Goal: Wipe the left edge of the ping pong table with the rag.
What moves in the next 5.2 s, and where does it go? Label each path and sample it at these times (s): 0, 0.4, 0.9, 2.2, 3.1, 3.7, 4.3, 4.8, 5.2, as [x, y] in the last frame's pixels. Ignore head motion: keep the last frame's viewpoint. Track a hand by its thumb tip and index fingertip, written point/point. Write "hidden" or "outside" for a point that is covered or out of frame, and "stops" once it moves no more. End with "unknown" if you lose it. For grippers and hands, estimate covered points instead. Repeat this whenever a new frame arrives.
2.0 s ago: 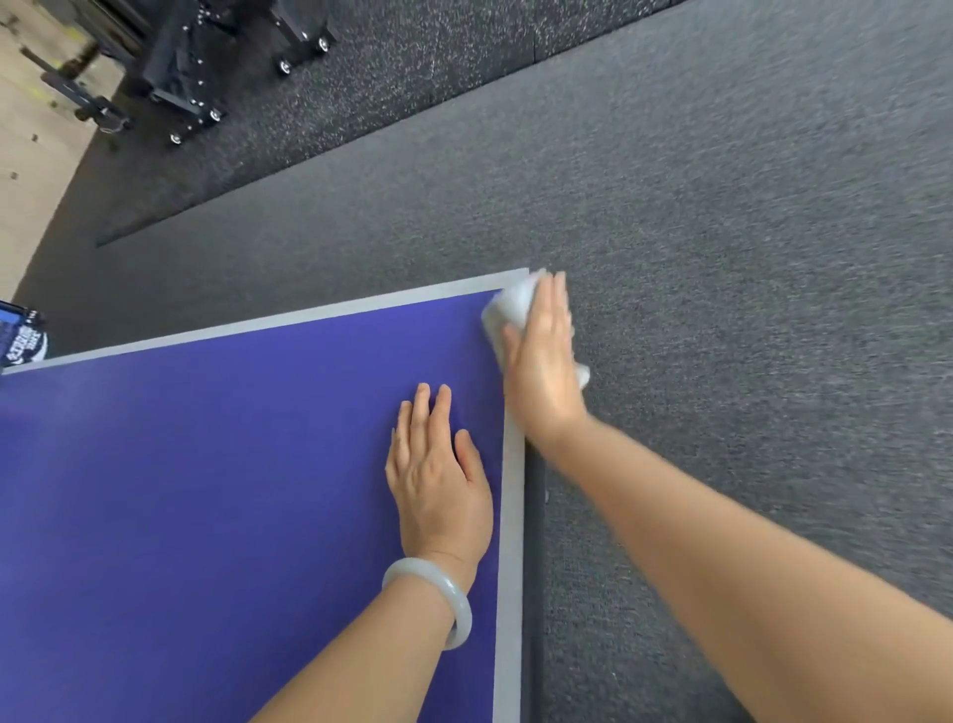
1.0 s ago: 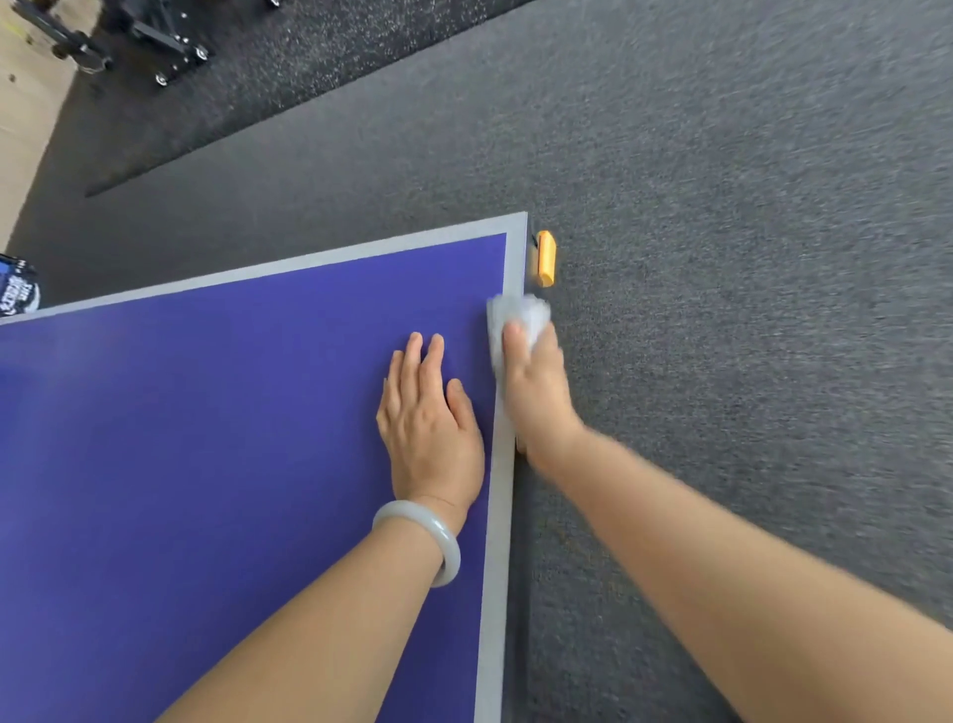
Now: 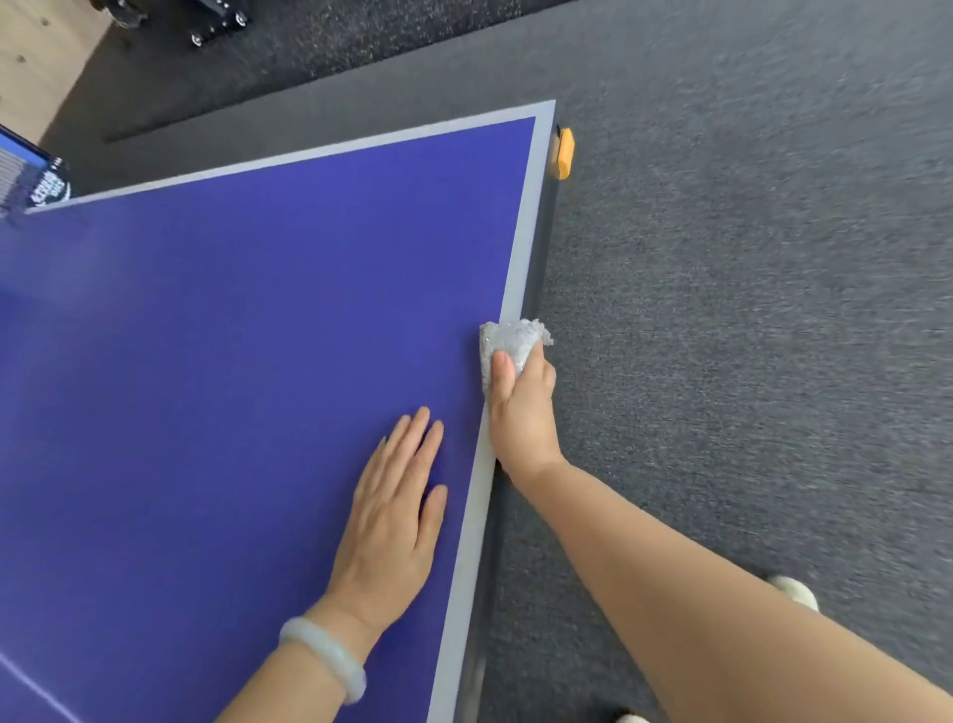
light gray rag: [512, 341] [477, 534] [470, 592] [493, 436] [506, 368] [510, 345] [540, 161] [548, 207] [601, 134]
left hand: [434, 484]/[432, 425] [402, 566]/[401, 499] [400, 568]/[400, 499] [403, 571]/[395, 505] [404, 575]/[401, 506] [466, 278]/[460, 239] [471, 275]/[464, 239] [476, 230]/[472, 206] [462, 121]/[425, 114]
right hand: [500, 352]/[523, 333] [466, 559]/[504, 505] [453, 618]/[499, 561] [488, 458]/[504, 434] [496, 377]/[522, 370] [491, 339]/[522, 332] [530, 152]/[552, 181] [534, 157]/[550, 181] [591, 83]/[559, 125]

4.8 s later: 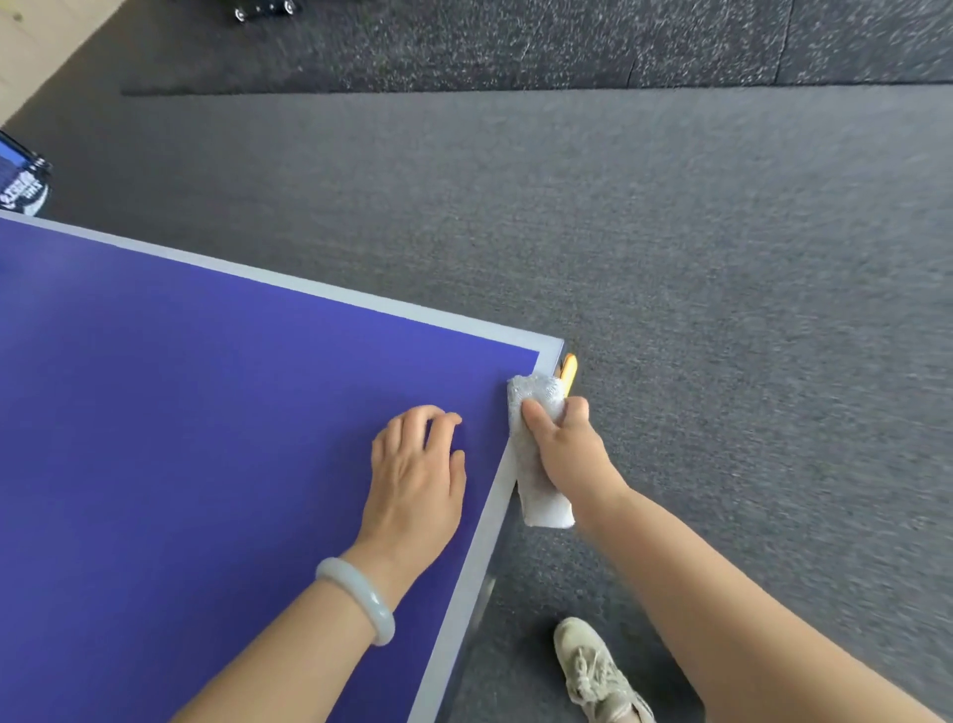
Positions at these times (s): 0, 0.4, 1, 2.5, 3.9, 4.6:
light gray rag: [535, 450] [606, 397] [554, 302] [461, 315] [308, 293] [304, 293]
left hand: [449, 460]/[451, 429] [463, 314]/[426, 290] [432, 302]/[391, 285] [286, 285]/[260, 283] [276, 299]/[252, 287] [301, 276]/[256, 288]
right hand: [529, 398]/[544, 410] [608, 334]/[565, 361] [542, 264]/[524, 289] [465, 310]/[433, 304] [322, 280]/[310, 294] [305, 275]/[301, 292]

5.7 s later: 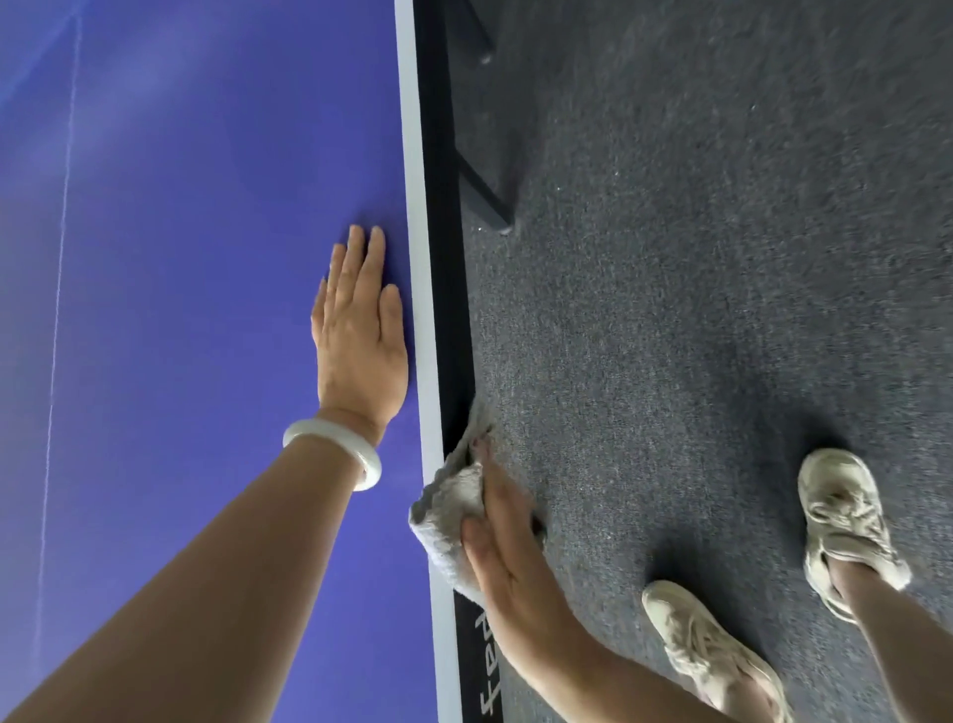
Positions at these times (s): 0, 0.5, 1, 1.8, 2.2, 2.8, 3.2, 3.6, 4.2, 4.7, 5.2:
light gray rag: [448, 514] [449, 417] [449, 376] [439, 209] [466, 238] [459, 245] [420, 130] [417, 89] [416, 53] [411, 17] [412, 16]
left hand: [378, 285]/[369, 232] [377, 285]/[373, 230] [377, 285]/[375, 230] [380, 282]/[375, 231] [381, 288]/[376, 235] [369, 197]/[378, 165] [360, 34]/outside [358, 41]/outside [357, 38]/outside [355, 39]/outside outside
right hand: [466, 507]/[470, 443] [456, 420]/[454, 373] [447, 381]/[439, 347] [442, 213]/[434, 198] [462, 219]/[432, 217] [447, 215]/[424, 237] [419, 124]/[435, 100] [418, 110]/[441, 50] [409, 45]/[439, 31] [398, 4]/[436, 4] outside

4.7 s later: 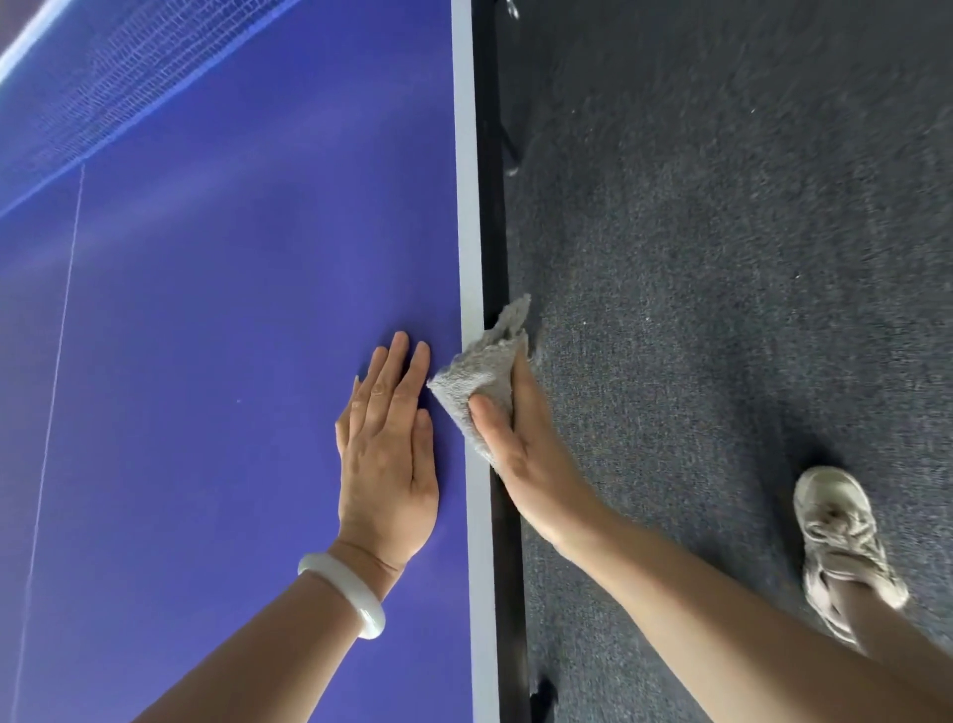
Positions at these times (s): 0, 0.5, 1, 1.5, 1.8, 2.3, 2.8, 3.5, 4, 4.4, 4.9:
light gray rag: [476, 377] [478, 380] [477, 179] [472, 113] [471, 181] [465, 86] [463, 57] outside outside [463, 167] [471, 148]
left hand: [410, 407]/[416, 347] [409, 217]/[404, 168] [409, 198]/[402, 150] [408, 196]/[402, 147] [410, 196]/[405, 149] [411, 198]/[408, 165] [423, 79]/[413, 49] [424, 80]/[413, 51] [421, 83]/[412, 48] [403, 90]/[408, 45] [408, 99]/[408, 43]
right hand: [468, 395]/[502, 335] [473, 384]/[513, 325] [480, 182]/[484, 163] [467, 103]/[498, 106] [460, 163]/[487, 164] [448, 78]/[479, 66] [450, 35]/[482, 42] outside outside [457, 159]/[457, 148] [471, 120]/[468, 143]

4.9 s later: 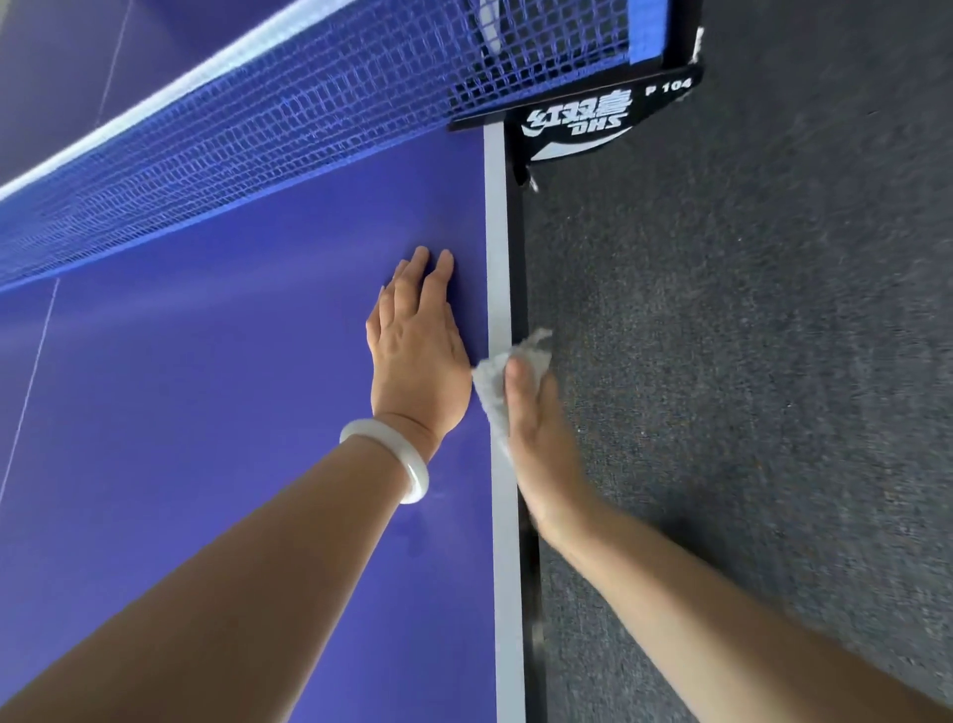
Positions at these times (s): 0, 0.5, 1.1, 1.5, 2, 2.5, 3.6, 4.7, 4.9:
light gray rag: [502, 380] [500, 425] [529, 607] outside outside outside outside outside outside
left hand: [434, 314]/[436, 256] [423, 357]/[441, 321] [442, 708]/[423, 615] [434, 697]/[421, 619] [433, 711]/[419, 623] [432, 694]/[423, 619] outside outside outside
right hand: [506, 361]/[496, 366] [500, 401]/[505, 410] [529, 576]/[520, 557] outside outside outside outside outside outside

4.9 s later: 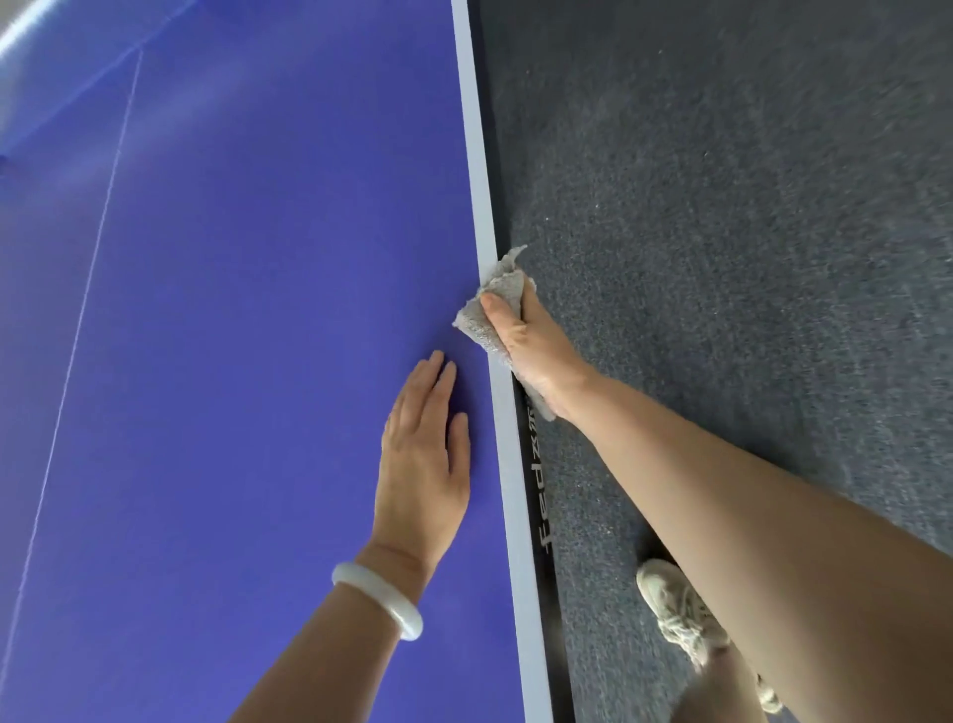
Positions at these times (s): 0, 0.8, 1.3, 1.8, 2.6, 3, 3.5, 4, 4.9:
light gray rag: [491, 310] [499, 386] [514, 553] outside outside [524, 580] [613, 557] outside outside
left hand: [454, 417]/[446, 369] [456, 418]/[447, 367] [443, 506]/[450, 466] [461, 637]/[455, 561] [461, 634]/[460, 567] [469, 628]/[459, 563] [453, 636]/[456, 552] [670, 172]/[722, 159] outside
right hand: [479, 294]/[496, 274] [498, 374]/[511, 366] [504, 551]/[538, 484] outside/[570, 681] outside [515, 585]/[536, 534] [596, 540]/[634, 550] outside outside

